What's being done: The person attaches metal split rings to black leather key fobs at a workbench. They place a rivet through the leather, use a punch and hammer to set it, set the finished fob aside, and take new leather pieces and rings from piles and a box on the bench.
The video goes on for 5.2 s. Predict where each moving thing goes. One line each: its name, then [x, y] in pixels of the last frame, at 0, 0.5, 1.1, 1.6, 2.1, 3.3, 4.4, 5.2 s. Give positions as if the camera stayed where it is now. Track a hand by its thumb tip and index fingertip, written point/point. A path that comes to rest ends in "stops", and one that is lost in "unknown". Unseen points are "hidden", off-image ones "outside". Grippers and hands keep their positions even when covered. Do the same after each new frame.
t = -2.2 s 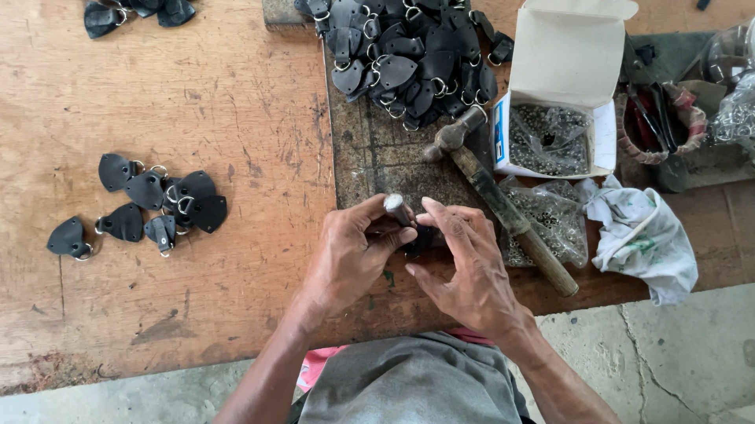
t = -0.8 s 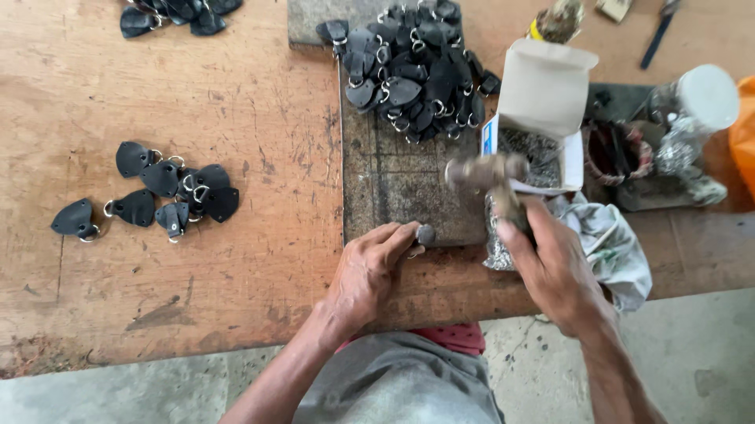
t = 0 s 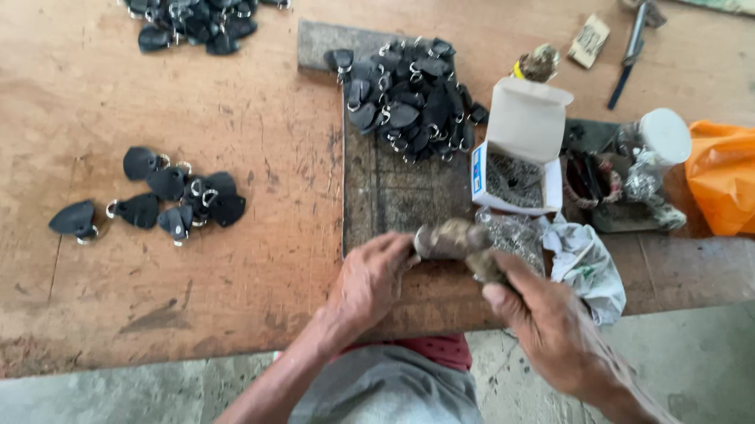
ball-peen hammer with wooden handle: [484, 264] [466, 219] [473, 232] stops
steel rivet punch: [418, 249] [383, 218] [397, 219] [398, 214] stops
black leather fob with metal ring: [406, 258] [406, 258] [419, 275] [428, 249] hidden hidden hidden hidden
black leather fob with metal ring: hidden hidden hidden hidden hidden [402, 227] [454, 280] [453, 278]
left hand: [406, 253]/[408, 239] [394, 236]/[388, 226] [387, 232]/[381, 213] [404, 266]/[409, 230] [363, 251]/[370, 233] [420, 234]/[409, 218] [431, 273]/[451, 269] [431, 269]/[446, 260]
right hand: [492, 290]/[477, 270] [440, 242]/[448, 206] [428, 297]/[427, 290] [435, 260]/[442, 244] [328, 251]/[310, 219] [505, 277]/[501, 263] [492, 267]/[493, 262] [455, 265]/[458, 258]

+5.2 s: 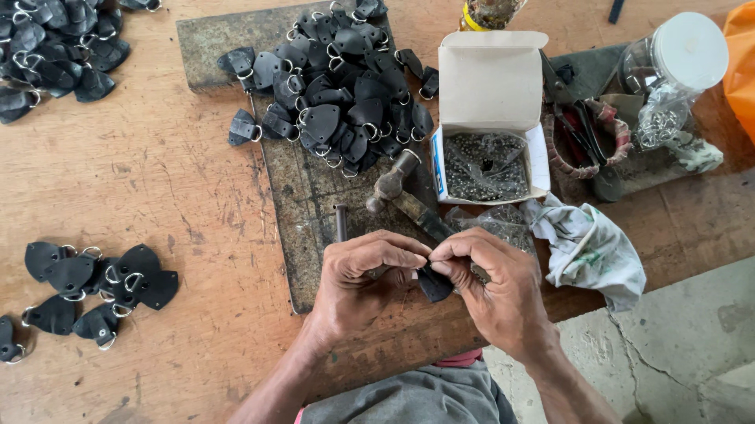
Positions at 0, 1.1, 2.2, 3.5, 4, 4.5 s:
black leather fob with metal ring: [433, 280] [421, 246] [419, 231] [424, 227] [419, 217] [421, 216]
left hand: [409, 272]/[420, 263] [415, 260]/[410, 250] [410, 250]/[406, 233] [414, 243]/[411, 232] stops
right hand: [434, 264]/[435, 257] [487, 182]/[487, 176] [475, 175]/[477, 173] [502, 136]/[508, 135] [429, 234]/[426, 227] [423, 233]/[427, 219]

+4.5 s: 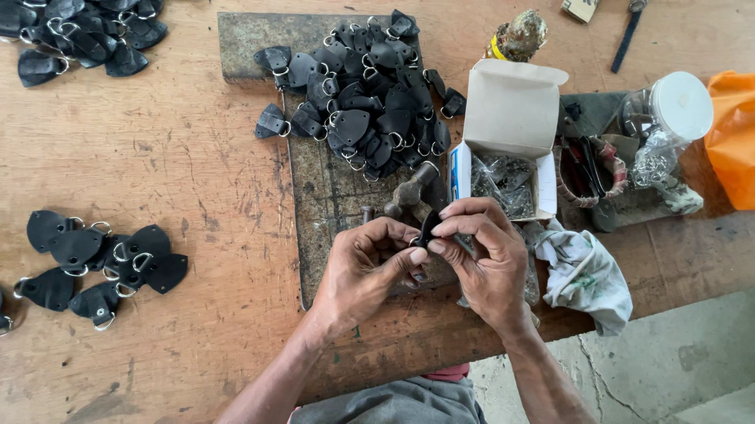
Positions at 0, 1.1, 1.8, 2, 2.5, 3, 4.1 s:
steel rivet punch: [367, 219] [367, 219] [319, 240] [324, 247] [357, 251] [358, 264] [366, 269]
black leather fob with metal ring: [429, 228] [435, 257] [377, 266] [375, 266] [381, 270] [384, 279] [386, 279]
left hand: [421, 252]/[422, 244] [425, 273]/[422, 256] [331, 239]/[330, 228] [339, 250]/[337, 236] [367, 262]/[364, 246] [371, 276]/[367, 263] [375, 281]/[375, 259]
right hand: [430, 245]/[435, 233] [441, 273]/[446, 254] [382, 267]/[370, 246] [380, 266]/[367, 245] [372, 307]/[378, 236] [370, 310]/[378, 241] [371, 301]/[378, 239]

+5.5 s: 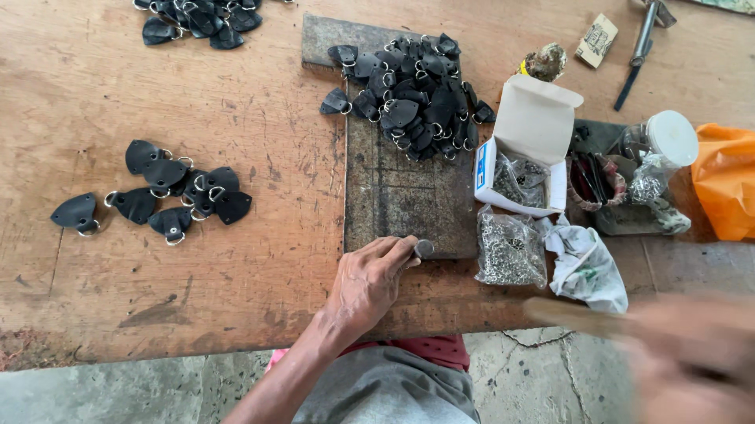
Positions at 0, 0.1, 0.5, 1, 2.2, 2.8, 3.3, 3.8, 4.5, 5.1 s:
ball-peen hammer with wooden handle: [637, 330] [487, 281] [489, 228] [478, 229] stops
steel rivet punch: [422, 250] [416, 251] [386, 216] [407, 216] hidden [407, 226] stops
black leather fob with metal ring: hidden hidden [402, 252] [405, 279] [367, 219] [195, 260] stops
black leather fob with metal ring: [335, 102] [335, 102] [335, 102] [335, 102] [335, 102] [336, 130] [413, 205] [459, 234] [458, 233] [453, 233]
left hand: [410, 259]/[414, 242] [407, 262]/[415, 246] [394, 229]/[384, 228] [396, 230]/[389, 219] [387, 250]/[388, 237] [386, 242]/[381, 227] [416, 228]/[421, 208] [441, 256]/[444, 242] [442, 263]/[440, 253] [441, 268]/[440, 246]
right hand: [656, 348]/[619, 322] [489, 303]/[481, 283] [464, 224]/[471, 196] [402, 290]/[403, 273] [392, 227]/[380, 201] [348, 140]/[336, 129] [430, 268]/[427, 226] [507, 284]/[503, 270] [494, 266]/[497, 261] [448, 262]/[459, 250]

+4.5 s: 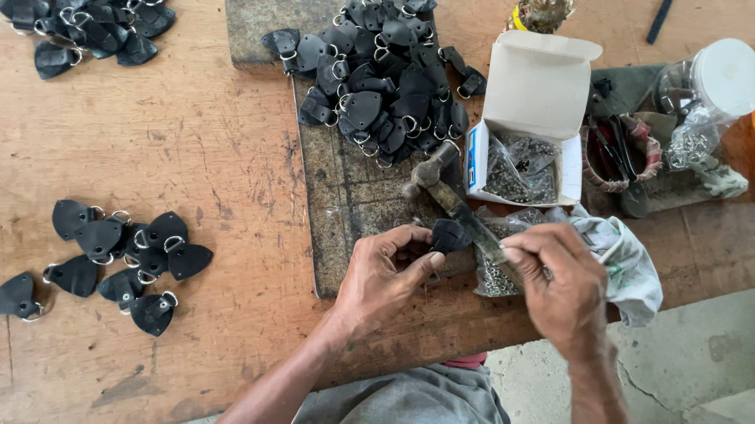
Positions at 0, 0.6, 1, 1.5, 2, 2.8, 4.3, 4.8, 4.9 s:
black leather fob with metal ring: [152, 313] [152, 313] [152, 313] [152, 313] [176, 304] [172, 253] [143, 262] stops
black leather fob with metal ring: [448, 236] [439, 243] [355, 274] hidden hidden hidden [337, 275] [390, 271] [389, 273]
black leather fob with ring and silver rivet: [121, 287] [121, 287] [121, 287] [121, 287] [121, 287] [172, 231] [158, 237] stops
left hand: [440, 258]/[439, 244] [438, 268]/[435, 243] [380, 284]/[378, 262] [345, 307]/[339, 277] [370, 305]/[365, 269] [366, 298]/[362, 272] [349, 284]/[348, 258] [388, 284]/[386, 265] [397, 286]/[397, 272]
right hand: [504, 249]/[506, 243] [447, 257]/[458, 242] [393, 278]/[385, 242] [240, 302]/[193, 294] [221, 304]/[178, 249] [238, 242]/[234, 238] [382, 256]/[375, 244] [422, 270]/[413, 247] [418, 277]/[409, 253]

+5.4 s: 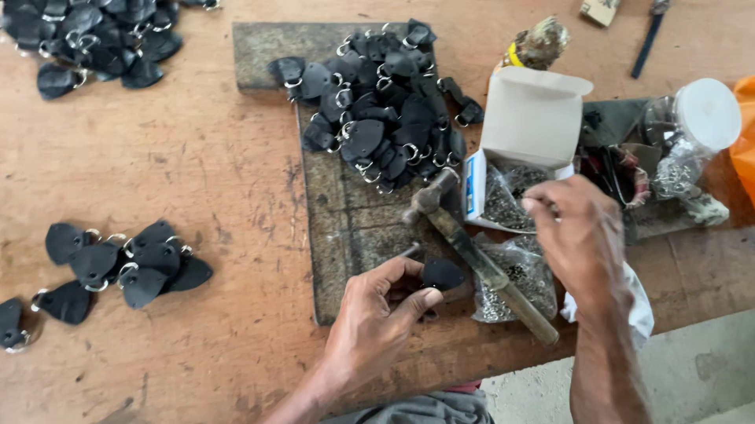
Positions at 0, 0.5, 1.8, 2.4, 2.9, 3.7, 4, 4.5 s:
steel rivet punch: [403, 254] [403, 254] [403, 254] [403, 254] [403, 254] [403, 254] [368, 222] [344, 258]
black leather fob with metal ring: [441, 274] [449, 254] [435, 245] [442, 251] [446, 254] [434, 280] [401, 283] [397, 275]
left hand: [440, 293]/[434, 285] [442, 272]/[445, 263] [433, 268]/[436, 259] [436, 275]/[433, 261] [441, 279]/[438, 261] [428, 288]/[419, 271] [357, 236]/[348, 225] [366, 270]/[359, 242]
right hand: [531, 205]/[531, 196] [516, 199]/[514, 192] [446, 270]/[444, 258] [442, 277]/[444, 266] [448, 271]/[456, 251] [449, 287]/[446, 266] [416, 282]/[406, 261] [393, 313]/[391, 257]

